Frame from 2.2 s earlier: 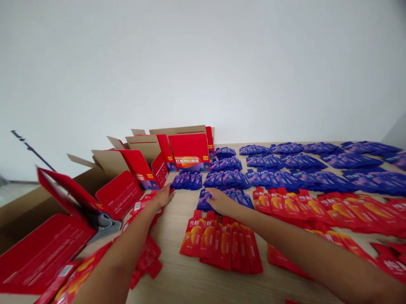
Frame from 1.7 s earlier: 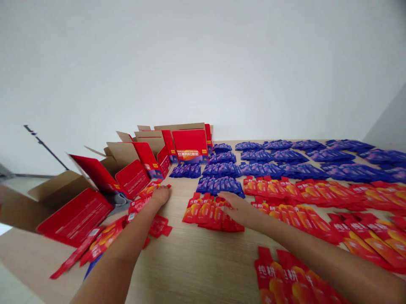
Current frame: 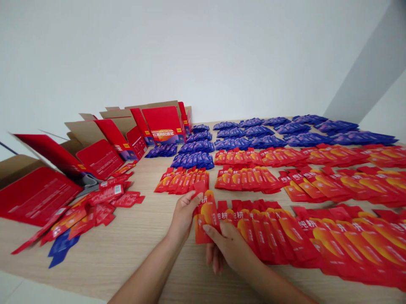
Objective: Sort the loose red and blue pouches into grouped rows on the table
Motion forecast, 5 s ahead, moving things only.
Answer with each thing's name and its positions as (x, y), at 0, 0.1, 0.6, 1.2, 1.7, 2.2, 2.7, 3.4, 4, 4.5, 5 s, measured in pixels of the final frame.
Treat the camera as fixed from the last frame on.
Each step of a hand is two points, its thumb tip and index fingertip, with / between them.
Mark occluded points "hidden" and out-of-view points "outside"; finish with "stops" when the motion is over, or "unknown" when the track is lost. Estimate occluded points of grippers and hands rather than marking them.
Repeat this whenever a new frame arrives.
red pouch: (206, 215) (213, 209) (190, 208) (187, 225) (183, 236) stops
red pouch: (128, 199) (128, 199) (128, 199) (128, 199) (132, 201) (148, 195) (224, 198) (211, 208) (196, 239) (204, 245) (204, 245)
red pouch: (108, 194) (108, 194) (108, 194) (108, 194) (108, 194) (108, 194) (108, 194) (108, 194) (108, 194) (130, 190) (130, 192)
left hand: (206, 195)/(203, 195) (212, 200)/(213, 202) (190, 216)/(186, 230) (148, 211)/(145, 198) (132, 206)/(138, 194) (139, 190)/(142, 187) (223, 210)/(217, 207) (210, 225)/(208, 218) unknown
right hand: (200, 222)/(208, 255) (208, 214)/(217, 250) (215, 215)/(213, 213) (177, 275)/(175, 239) (183, 272)/(184, 248) (197, 243)/(192, 220) (222, 205)/(222, 225) (214, 215)/(217, 226) (186, 268)/(181, 246) (188, 267)/(190, 226) (194, 270)/(206, 221)

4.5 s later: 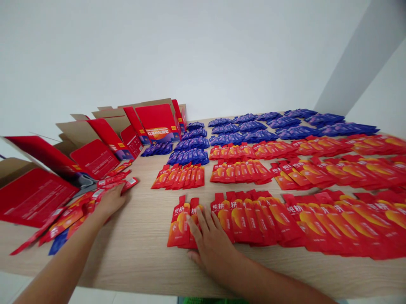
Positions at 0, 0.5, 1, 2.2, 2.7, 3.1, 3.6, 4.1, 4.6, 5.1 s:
red pouch: (125, 185) (125, 186) (183, 208) (169, 215) (180, 224) stops
red pouch: hidden hidden hidden (110, 195) (110, 195) (111, 192) (166, 210) (200, 197) (167, 219) (169, 223)
left hand: (126, 193)/(125, 185) (120, 191)/(121, 190) (175, 196)/(175, 205) (171, 205)/(171, 210) (164, 207)/(161, 203) (125, 194)/(120, 193) (150, 185)/(148, 195) (210, 216)/(204, 229) (170, 228)/(157, 239) (169, 221)/(168, 205)
right hand: (185, 256)/(187, 219) (191, 258)/(202, 213) (199, 222)/(202, 198) (196, 224)/(198, 245) (183, 264)/(173, 243) (182, 263)/(174, 242) (191, 231)/(192, 208) (207, 207)/(209, 236) (191, 240)/(187, 227) (189, 247)/(181, 229)

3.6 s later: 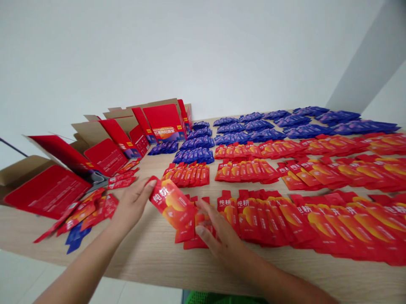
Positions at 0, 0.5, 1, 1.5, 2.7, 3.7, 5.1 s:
red pouch: (173, 205) (204, 192) (172, 213) (175, 218) stops
red pouch: (122, 182) (122, 182) (122, 182) (122, 182) hidden (205, 203) (166, 216)
left hand: (156, 181)/(155, 191) (214, 213)/(208, 225) (175, 223)/(163, 234) (174, 218)/(174, 202) unknown
right hand: (196, 227)/(196, 205) (211, 204)/(213, 232) (196, 236)/(192, 224) (194, 242)/(186, 226) (197, 230)/(192, 212) (207, 209)/(209, 230) (186, 256)/(178, 234)

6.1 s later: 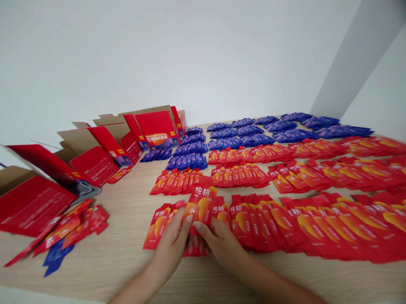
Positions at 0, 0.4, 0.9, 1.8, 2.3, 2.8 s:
red pouch: (200, 203) (194, 212) (147, 224) stops
right hand: (194, 222)/(193, 237) (192, 228)/(202, 246) (191, 237)/(195, 251) (182, 274)/(174, 248) (181, 271)/(174, 245) (189, 242)/(180, 229)

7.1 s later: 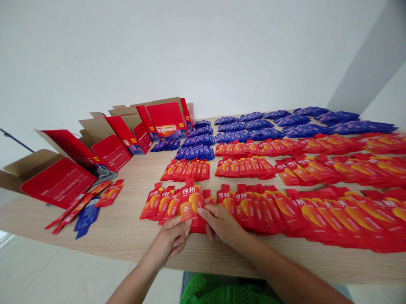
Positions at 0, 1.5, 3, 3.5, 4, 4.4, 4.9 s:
red pouch: (191, 203) (180, 206) (187, 210) (179, 213) (173, 213) (183, 211) (181, 214)
left hand: (193, 219)/(183, 233) (171, 204)/(175, 194) unknown
right hand: (198, 208)/(206, 224) (171, 209)/(195, 184) (186, 185)/(193, 182) (172, 195)/(178, 191) (175, 191)/(186, 183) (187, 194)/(190, 186) (194, 197)/(197, 186)

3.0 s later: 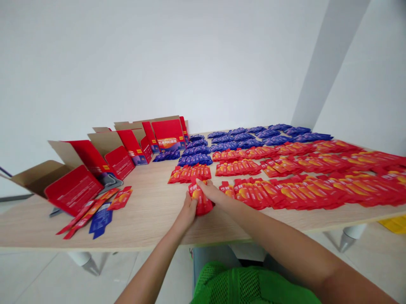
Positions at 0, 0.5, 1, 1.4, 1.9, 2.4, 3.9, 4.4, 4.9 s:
red pouch: (200, 198) (192, 202) (188, 201) (195, 201) (194, 203) (196, 200) (220, 191) (222, 203) (219, 201)
right hand: (197, 180)/(199, 180) (185, 188)/(189, 187) (187, 186)/(193, 182) (195, 190)/(196, 185) (202, 191)/(202, 184) (202, 194)/(204, 186) (224, 199)/(219, 192) (235, 185)/(229, 179) (224, 213)/(218, 198)

